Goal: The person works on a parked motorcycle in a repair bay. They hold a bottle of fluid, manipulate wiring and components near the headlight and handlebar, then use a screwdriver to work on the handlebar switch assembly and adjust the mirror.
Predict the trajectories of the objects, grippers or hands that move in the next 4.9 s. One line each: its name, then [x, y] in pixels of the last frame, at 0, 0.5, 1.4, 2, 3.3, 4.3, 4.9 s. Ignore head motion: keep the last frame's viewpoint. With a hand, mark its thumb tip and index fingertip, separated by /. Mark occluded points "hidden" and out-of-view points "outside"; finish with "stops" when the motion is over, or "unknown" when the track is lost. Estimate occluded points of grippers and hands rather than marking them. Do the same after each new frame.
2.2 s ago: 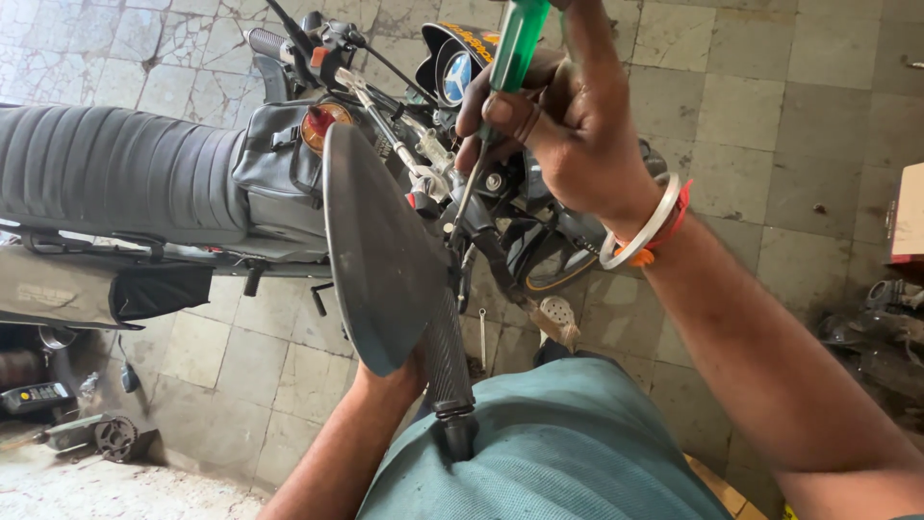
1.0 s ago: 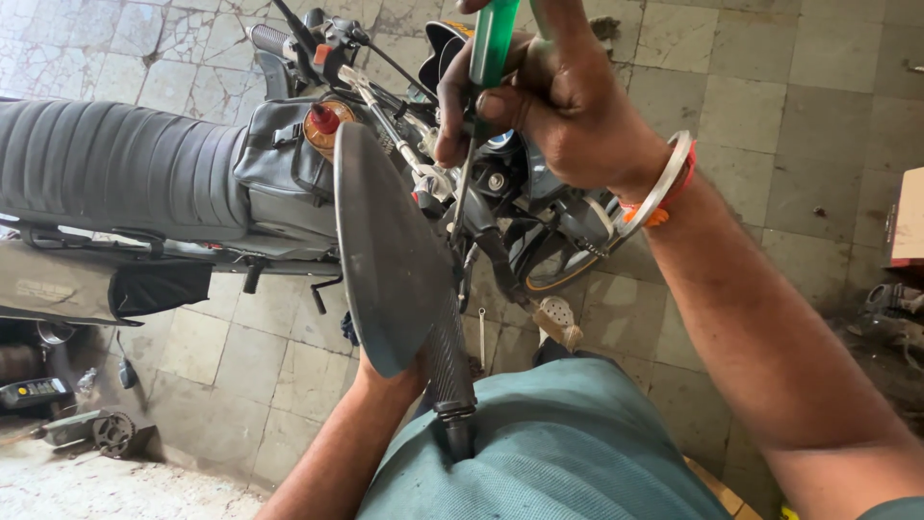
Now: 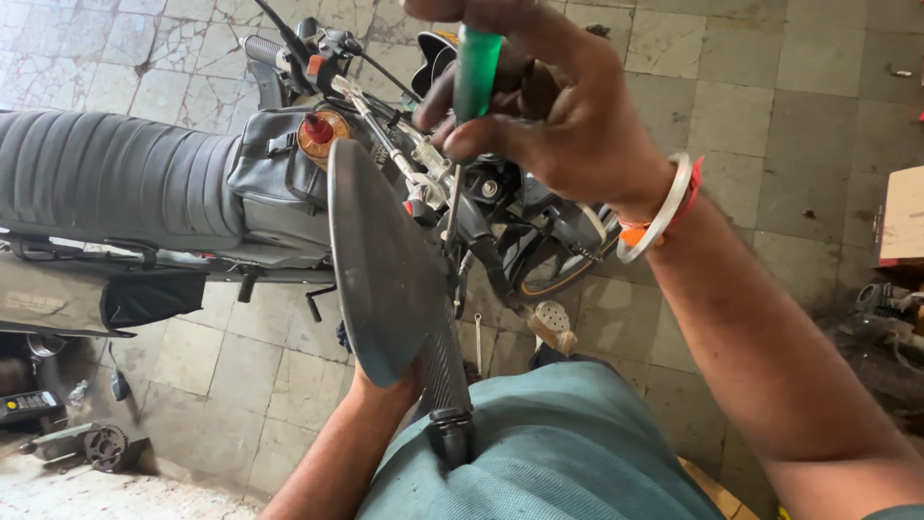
green-handled screwdriver: [466, 127] [456, 128] [454, 136] [429, 154] hidden hidden hidden
motorcycle handlebar with mirrors: [413, 179] [410, 178] [410, 179] [400, 170] [389, 154] [413, 178] [409, 175]
left hand: [388, 288]/[410, 264] [380, 293]/[407, 269] [384, 295]/[409, 266] [390, 281]/[414, 259] [423, 285]/[427, 284] [426, 277]/[422, 285] [427, 270]/[423, 277]
right hand: [454, 142]/[450, 22] [460, 149]/[441, 29] [444, 154]/[424, 46] [424, 155]/[393, 77] [392, 55]/[412, 123] [389, 57]/[394, 99] [468, 61]/[450, 120]

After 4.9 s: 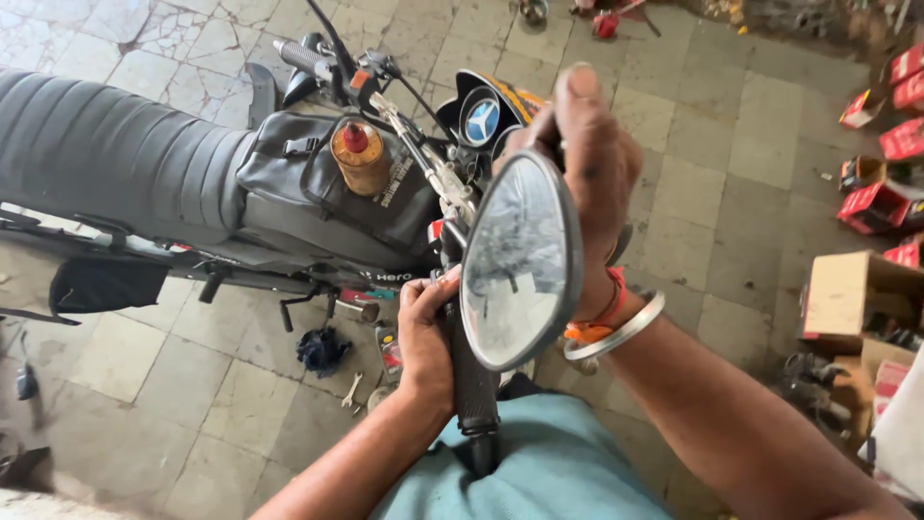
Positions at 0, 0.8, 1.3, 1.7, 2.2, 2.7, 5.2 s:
green-handled screwdriver: hidden [466, 158] [453, 173] [465, 173] [467, 175] [433, 195] hidden
motorcycle handlebar with mirrors: [445, 188] [458, 171] [457, 166] [456, 165] [454, 164] [457, 162] [445, 193]
left hand: [446, 281]/[440, 288] [441, 249]/[458, 266] [442, 244]/[462, 261] [442, 245]/[459, 264] [439, 244]/[459, 263] [443, 242]/[461, 263] [493, 406]/[505, 389]
right hand: [573, 90]/[542, 138] outside/[521, 99] outside/[503, 108] outside/[507, 102] outside/[498, 109] [449, 77]/[508, 110] unknown

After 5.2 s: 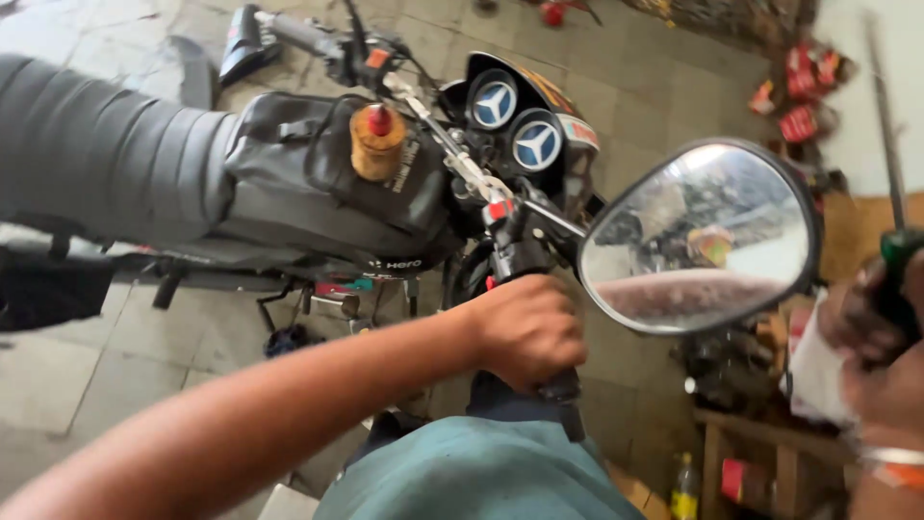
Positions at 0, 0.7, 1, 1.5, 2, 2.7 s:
green-handled screwdriver: hidden [821, 441] [813, 442] [496, 498] [198, 363] [55, 203]
motorcycle handlebar with mirrors: [465, 166] [470, 141] [458, 159] [452, 163] [452, 163] [440, 195]
left hand: [549, 374]/[562, 354] [513, 366]/[516, 332] [569, 354]/[561, 328] outside/[556, 503] [204, 384]/[220, 391] [57, 216]/[43, 201]

